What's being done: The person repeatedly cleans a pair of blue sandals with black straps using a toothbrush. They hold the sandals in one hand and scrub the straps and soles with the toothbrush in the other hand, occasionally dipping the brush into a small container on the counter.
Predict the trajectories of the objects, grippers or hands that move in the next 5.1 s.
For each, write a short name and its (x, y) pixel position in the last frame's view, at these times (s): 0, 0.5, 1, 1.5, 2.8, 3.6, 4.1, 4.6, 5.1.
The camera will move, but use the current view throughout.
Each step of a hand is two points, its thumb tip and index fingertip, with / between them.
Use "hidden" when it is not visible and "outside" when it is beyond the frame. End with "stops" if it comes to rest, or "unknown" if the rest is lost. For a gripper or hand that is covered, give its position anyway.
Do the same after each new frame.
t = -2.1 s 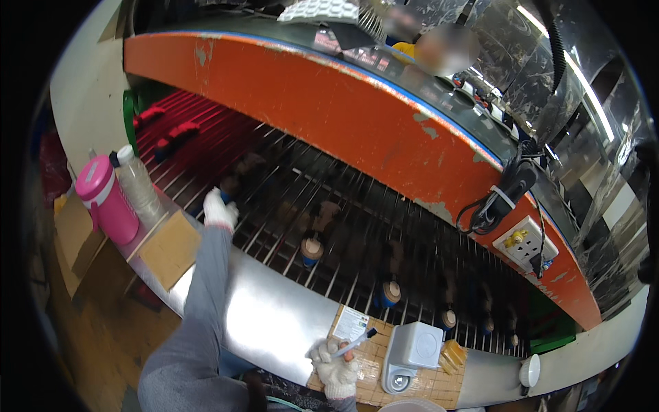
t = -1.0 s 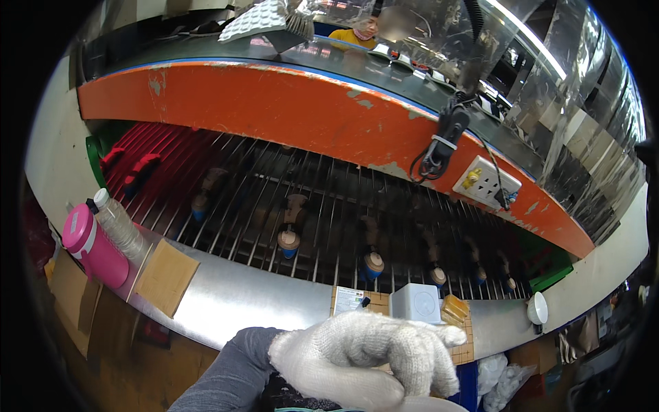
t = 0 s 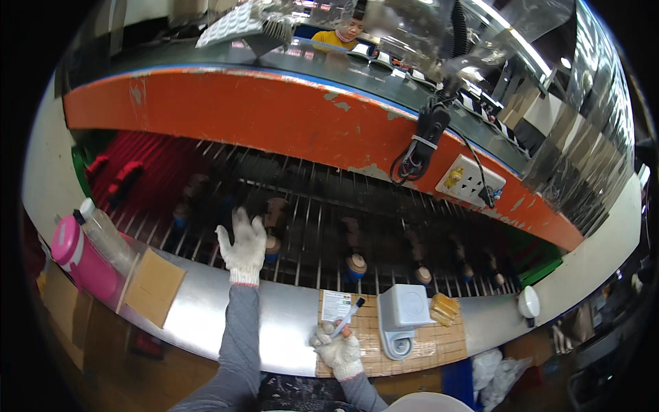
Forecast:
light blue toothbrush: (348, 317) (299, 240) (286, 220) (352, 257) (405, 348) (410, 355) (372, 336) (365, 313) (357, 326)
blue sandal with black straps: (273, 229) (273, 229) (271, 229) (297, 267) (231, 324) (320, 350) (347, 348) (333, 348) (330, 347)
left hand: (215, 227)/(233, 206) (209, 248)/(225, 233) (206, 247)/(220, 232) (262, 257)/(276, 249) (259, 325)/(247, 300) (309, 342)/(308, 331) (337, 338)/(338, 328) (321, 339)/(323, 334) (321, 337)/(322, 331)
right hand: (348, 324)/(340, 322) (289, 246)/(294, 257) (272, 238)/(285, 230) (344, 287)/(343, 274) (413, 363)/(418, 359) (415, 363)/(414, 365) (374, 351)/(378, 340) (378, 329)/(382, 318) (373, 337)/(375, 326)

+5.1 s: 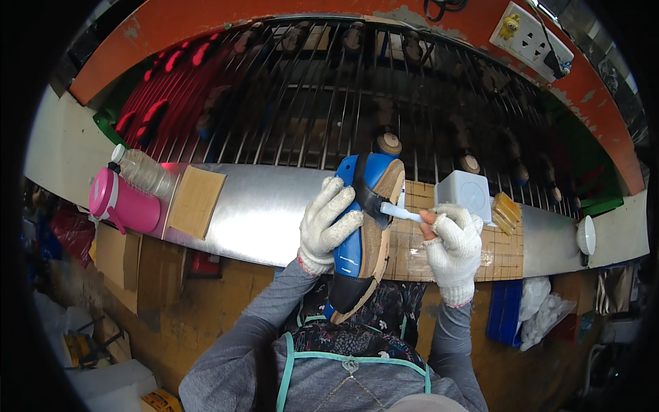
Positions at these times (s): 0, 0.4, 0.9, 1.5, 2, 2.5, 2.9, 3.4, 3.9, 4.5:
light blue toothbrush: (403, 213) (408, 214) (407, 221) (416, 209) (396, 240) (397, 215) (399, 213) (391, 227) (386, 243) (387, 247)
blue sandal with black straps: (364, 235) (366, 238) (366, 238) (365, 235) (360, 219) (359, 221) (361, 221) (355, 213) (351, 205) (347, 196)
left hand: (361, 227)/(361, 217) (365, 228)/(364, 214) (365, 228)/(366, 216) (372, 226)/(355, 201) (361, 209)/(357, 196) (359, 214)/(362, 205) (358, 213)/(363, 205) (352, 198)/(353, 188) (353, 191)/(344, 173) (351, 184)/(333, 164)
right hand: (421, 229)/(423, 214) (430, 230)/(432, 215) (432, 235)/(432, 221) (425, 227)/(427, 216) (406, 259)/(409, 250) (413, 239)/(416, 227) (416, 236)/(422, 219) (405, 244)/(409, 232) (400, 256)/(405, 243) (394, 263)/(393, 254)

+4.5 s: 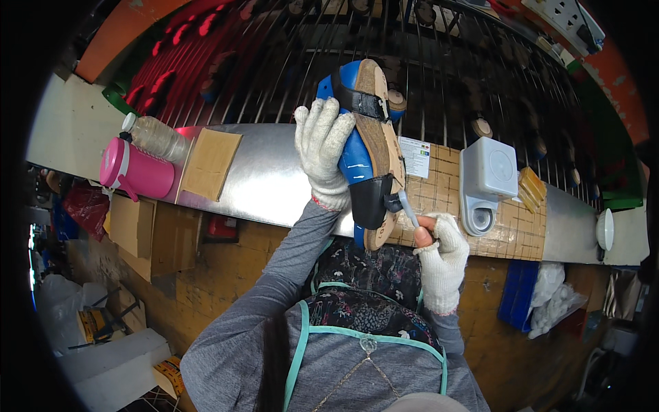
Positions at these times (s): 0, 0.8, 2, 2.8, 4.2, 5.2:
light blue toothbrush: (409, 210) (409, 199) (419, 176) (432, 159) (470, 221) (480, 210)
blue sandal with black straps: (369, 152) (372, 150) (372, 141) (401, 153) (389, 199) (404, 203)
left hand: (372, 140)/(353, 117) (368, 133)/(357, 106) (357, 129)/(353, 103) (389, 175)/(386, 134) (376, 223)/(399, 196) (383, 163)/(407, 173)
right hand: (415, 228)/(415, 219) (417, 217)/(422, 204) (427, 200)/(430, 191) (438, 181)/(441, 168) (474, 232)/(474, 227) (486, 232)/(491, 227)

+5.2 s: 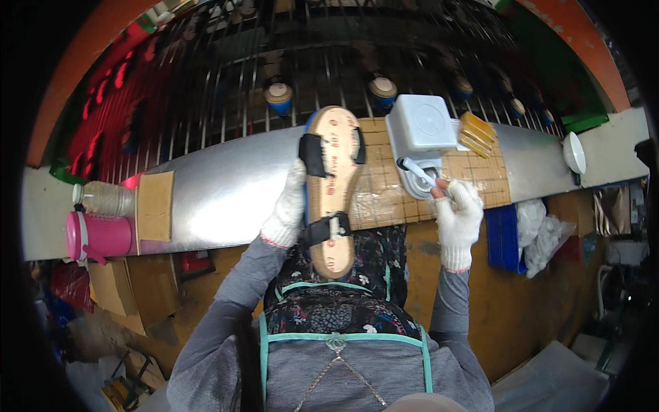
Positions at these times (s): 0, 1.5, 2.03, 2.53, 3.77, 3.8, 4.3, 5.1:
light blue toothbrush: (419, 172) (356, 183) (349, 170) (344, 181) (352, 210) (351, 209) (343, 190) (316, 193)
blue sandal with black straps: (332, 191) (324, 192) (317, 186) (314, 178) (293, 160) (293, 160) (299, 157) (309, 210)
left hand: (292, 159)/(329, 158) (303, 157)/(332, 163) (287, 150)/(323, 152) (288, 146)/(314, 145) (267, 128)/(286, 135) (268, 129)/(286, 135) (273, 122)/(292, 130) (316, 177)/(363, 201)
right hand: (433, 194)/(437, 187) (375, 184)/(375, 171) (369, 187)/(372, 175) (366, 194)/(368, 182) (369, 221)/(372, 211) (369, 221)/(372, 211) (366, 198)/(366, 187) (335, 186)/(327, 174)

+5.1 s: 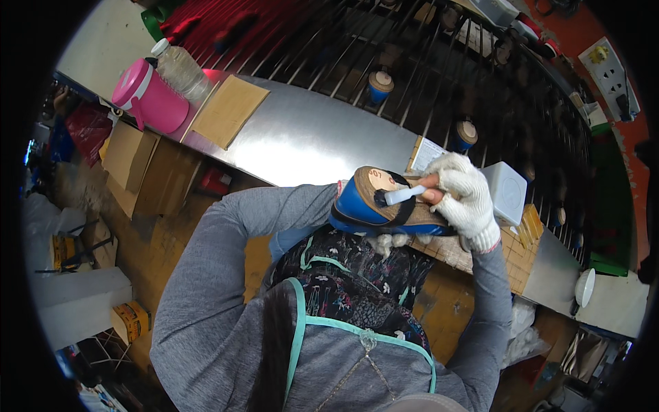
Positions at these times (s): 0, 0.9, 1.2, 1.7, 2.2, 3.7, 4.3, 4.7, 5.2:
light blue toothbrush: (404, 194) (466, 187) (403, 198) (414, 162) (426, 93) (494, 263) (485, 245) (485, 259) (477, 215)
blue sandal with black straps: (389, 204) (401, 193) (408, 156) (363, 130) (306, 43) (291, 33) stops
blue sandal with black straps: (383, 75) (383, 75) (383, 75) (383, 75) (383, 75) (354, 157) (343, 154) (360, 173) (416, 198)
left hand: (403, 180)/(426, 224) (404, 148)/(439, 182) (384, 101)/(428, 126) (345, 114)/(374, 125) (289, 46)/(305, 49) (404, 211)/(394, 118) (398, 183)/(379, 130) (401, 184)/(396, 156) (431, 194)/(437, 179)
right hand: (423, 198)/(422, 184) (483, 203)/(484, 194) (430, 219)/(434, 217) (427, 175)/(427, 170) (424, 102)/(416, 115) (493, 278)/(494, 280) (486, 266)/(491, 265) (488, 269)/(479, 269) (477, 234)/(489, 224)

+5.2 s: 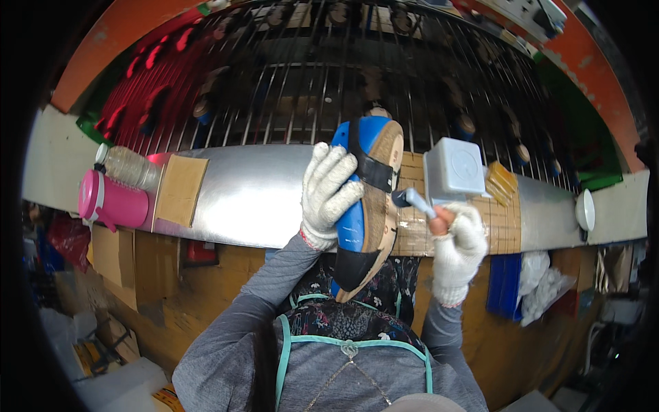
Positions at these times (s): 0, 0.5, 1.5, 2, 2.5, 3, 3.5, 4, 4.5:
light blue toothbrush: (419, 203) (404, 153) (406, 171) (393, 200) (389, 179) (379, 206) (390, 194) (376, 212) (375, 205)
blue sandal with black straps: (367, 206) (358, 206) (358, 196) (356, 190) (354, 192) (341, 183) (341, 173) (335, 166) (336, 163)
left hand: (365, 203)/(361, 188) (351, 205)/(350, 194) (356, 190)/(355, 178) (351, 184)/(344, 175) (348, 185)/(344, 180) (338, 173)/(331, 166) (347, 163)/(332, 150) (340, 155)/(316, 138) (328, 148)/(315, 131)
right hand: (427, 221)/(435, 207) (417, 178)/(425, 167) (424, 182)/(430, 172) (407, 218)/(413, 208) (413, 202)/(423, 187) (393, 219)/(397, 208) (395, 209)/(401, 199) (384, 230)/(385, 223) (384, 221)/(390, 211)

